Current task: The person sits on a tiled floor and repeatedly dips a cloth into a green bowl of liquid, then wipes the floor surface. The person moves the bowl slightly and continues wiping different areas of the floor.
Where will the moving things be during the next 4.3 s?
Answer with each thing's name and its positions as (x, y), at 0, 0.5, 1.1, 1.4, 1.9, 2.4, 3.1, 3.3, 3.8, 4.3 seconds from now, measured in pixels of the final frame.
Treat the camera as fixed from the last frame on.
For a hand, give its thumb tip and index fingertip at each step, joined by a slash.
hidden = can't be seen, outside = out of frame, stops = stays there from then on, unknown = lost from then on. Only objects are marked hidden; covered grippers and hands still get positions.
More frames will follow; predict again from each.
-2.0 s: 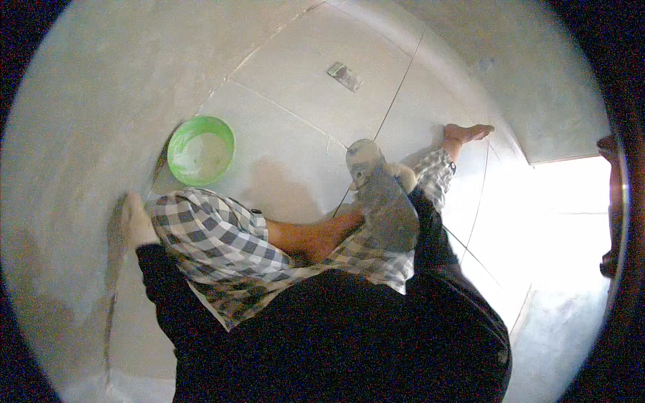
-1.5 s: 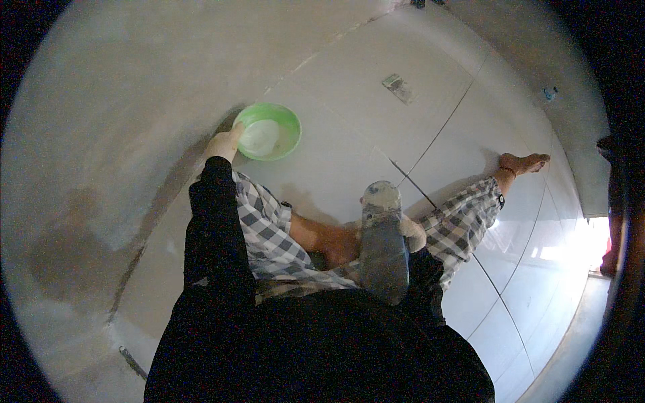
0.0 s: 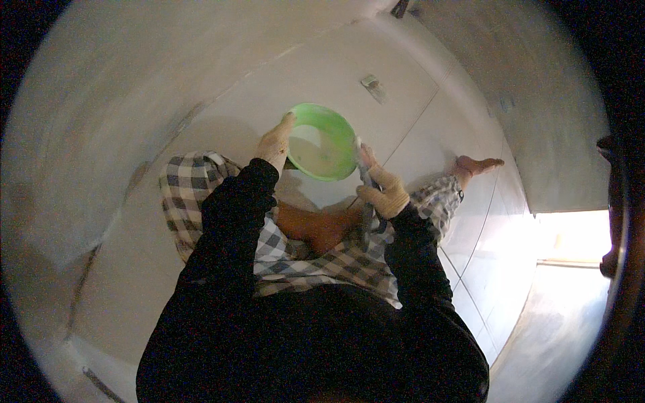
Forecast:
green plastic bowl: (321, 142) (288, 99) (316, 129) (298, 113) (311, 131) (323, 141) (307, 118) (296, 118) (260, 55) (264, 73)
blue-gray flip-flop sandal: (367, 193) (396, 207) (373, 160) (407, 179) (389, 208) (389, 166) (421, 219) (413, 218) (403, 180) (349, 159)
left hand: (288, 122)/(291, 118) (244, 92)/(259, 92) (285, 114)/(285, 102) (252, 97)/(268, 100) (273, 106)/(285, 114) (289, 113)/(294, 112) (263, 94)/(280, 101) (253, 99)/(263, 104) (206, 48)/(220, 47) (223, 62)/(236, 64)
right hand: (361, 188)/(359, 154) (406, 185)/(378, 177) (366, 161)/(366, 122) (394, 191)/(383, 159) (392, 193)/(378, 178) (379, 174)/(383, 141) (447, 202)/(421, 180) (445, 195)/(420, 181) (392, 171)/(390, 142) (331, 168)/(307, 160)

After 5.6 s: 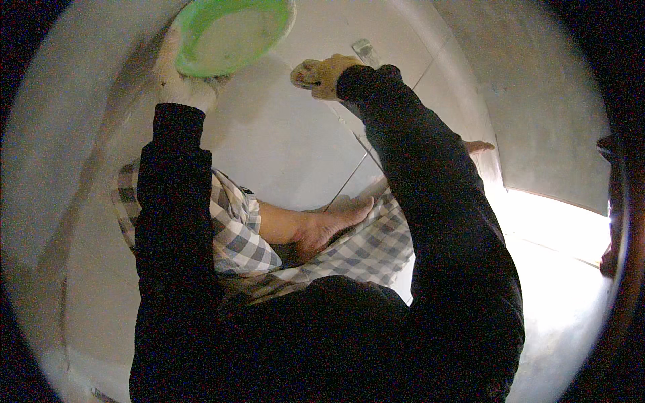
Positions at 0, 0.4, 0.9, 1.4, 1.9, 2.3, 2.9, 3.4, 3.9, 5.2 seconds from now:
green plastic bowl: (234, 33) (255, 38) (270, 55) (296, 75) (293, 73) (264, 46) (253, 49) (262, 50) (255, 57) (310, 76)
blue-gray flip-flop sandal: (338, 86) (398, 172) (401, 157) (395, 135) (357, 143) (396, 179) (383, 176) (397, 173) (400, 177) (368, 154)
left hand: (175, 27)/(195, 19) (195, 27)/(214, 19) (233, 37)/(243, 40) (294, 70)/(266, 59) (309, 88)/(258, 67) (269, 55)/(227, 49) (227, 42)/(223, 47) (239, 42)/(241, 44) (230, 49)/(237, 50) (311, 95)/(276, 57)
right hand: (318, 94)/(303, 75) (385, 172)/(369, 158) (374, 153)/(360, 138) (374, 123)/(368, 87) (330, 107)/(331, 92) (372, 156)/(362, 164) (368, 140)/(366, 146) (374, 160)/(368, 148) (385, 173)/(377, 165) (342, 122)/(330, 95)

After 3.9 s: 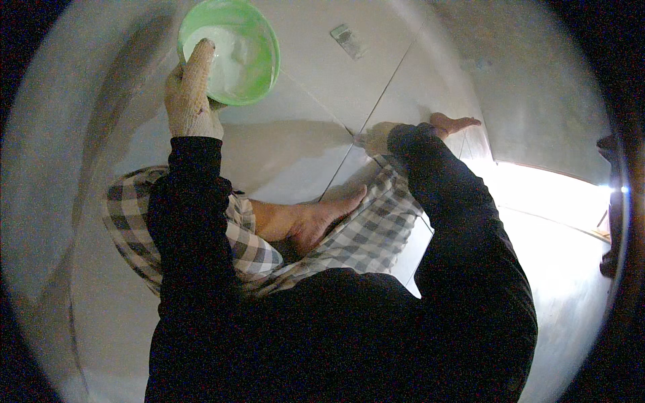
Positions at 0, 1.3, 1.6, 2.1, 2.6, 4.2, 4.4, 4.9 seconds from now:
green plastic bowl: (229, 51) (287, 65) (272, 50) (231, 33) (249, 27) (240, 47) (270, 50) (314, 76)
blue-gray flip-flop sandal: (388, 158) (354, 139) (378, 161) (361, 164) (389, 154) (387, 161) (412, 154) (367, 145)
left hand: (202, 46)/(210, 47) (289, 84)/(250, 49) (269, 69)/(230, 41) (210, 42)/(191, 37) (235, 32)/(209, 27) (209, 50)/(212, 43) (241, 58)/(237, 49) (288, 123)/(279, 52)
right hand: (372, 155)/(363, 148) (324, 108)/(310, 82) (349, 134)/(327, 141) (352, 123)/(353, 135) (374, 146)/(366, 140) (368, 157)/(356, 144) (387, 137)/(374, 109) (312, 118)/(310, 106)

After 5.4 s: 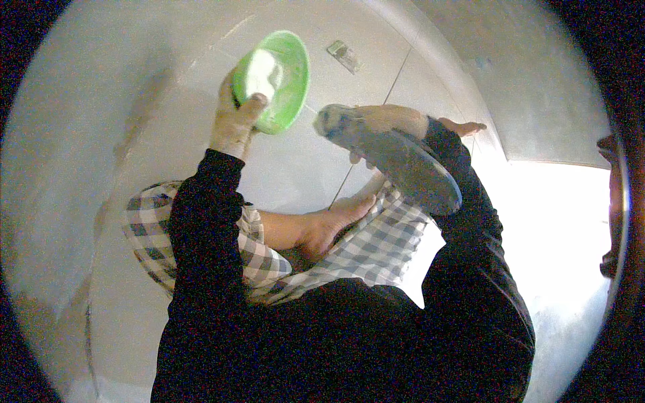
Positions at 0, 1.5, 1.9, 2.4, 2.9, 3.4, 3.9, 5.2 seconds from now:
green plastic bowl: (273, 82) (247, 69) (244, 66) (229, 65) (231, 63) (215, 56) (190, 57) (228, 71)
blue-gray flip-flop sandal: (390, 158) (390, 165) (365, 192) (361, 130) (382, 168) (386, 172) (286, 80) (397, 178)
left hand: (267, 96)/(244, 66) (223, 73)/(219, 66) (217, 70)/(218, 62) (201, 66)/(200, 63) (203, 66)/(204, 61) (183, 60)/(186, 55) (159, 73)/(160, 64) (197, 74)/(204, 67)
right hand: (350, 136)/(339, 138) (370, 158)/(373, 154) (350, 162)/(347, 153) (349, 132)/(335, 123) (363, 143)/(364, 133) (369, 167)/(360, 157) (267, 76)/(255, 70) (384, 175)/(374, 163)

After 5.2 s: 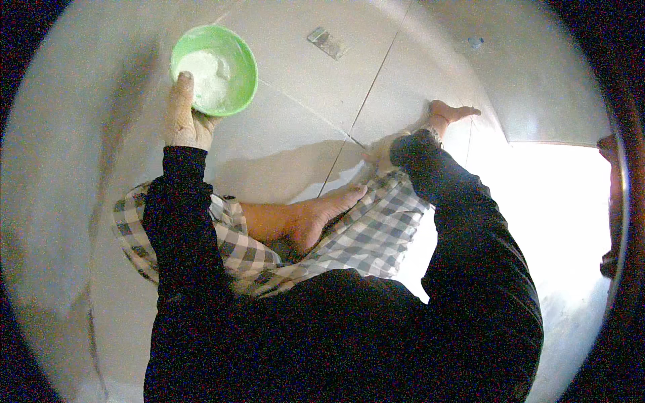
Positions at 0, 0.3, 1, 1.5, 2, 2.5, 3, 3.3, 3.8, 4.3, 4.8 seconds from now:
green plastic bowl: (215, 71) (249, 104) (266, 126) (252, 109) (214, 99) stops
blue-gray flip-flop sandal: (393, 166) (411, 171) (323, 150) (418, 187) (426, 220) (379, 223) (323, 48) outside (289, 73) (304, 174) (337, 167)
left hand: (183, 76)/(192, 68) (216, 93)/(231, 91) (228, 100)/(242, 110) (209, 95)/(233, 95) (159, 118)/(144, 104) (158, 298)/(141, 308) (153, 271)/(134, 285) (140, 256)/(122, 268) (205, 247)/(188, 244) (108, 387)/(93, 388) (120, 152)/(125, 153)
right hand: (379, 164)/(369, 152) (404, 141)/(389, 137) (315, 152)/(290, 132) (409, 191)/(389, 167) (463, 223)/(447, 201) (418, 190)/(401, 168) outside (262, 34)/(247, 25) (352, 117)/(348, 115) (286, 181)/(281, 185) (331, 168)/(322, 173)

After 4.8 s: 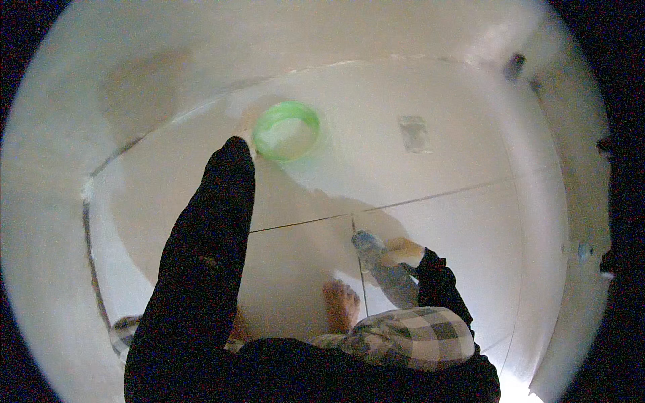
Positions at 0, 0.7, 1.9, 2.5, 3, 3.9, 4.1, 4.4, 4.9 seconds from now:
green plastic bowl: (286, 131) (264, 146) (196, 253) (195, 237) (192, 226) (179, 249) (184, 250) (191, 248) (185, 244)
blue-gray flip-flop sandal: (387, 270) (386, 255) (309, 259) (220, 224) (225, 224) (222, 211) (241, 189) (221, 181) (232, 199)
left hand: (247, 112)/(253, 116) (234, 148)/(231, 126) (158, 268)/(165, 257) (161, 237)/(165, 229) (163, 233)/(162, 223) (150, 267)/(150, 260) (155, 263)/(154, 258) (164, 262)/(159, 257) (148, 256)/(153, 248)
right hand: (379, 266)/(372, 264) (378, 266)/(369, 266) (298, 263)/(312, 260) (216, 230)/(206, 220) (212, 232)/(210, 226) (205, 208)/(201, 188) (224, 199)/(221, 191) (208, 186)/(208, 182) (211, 197)/(216, 187)

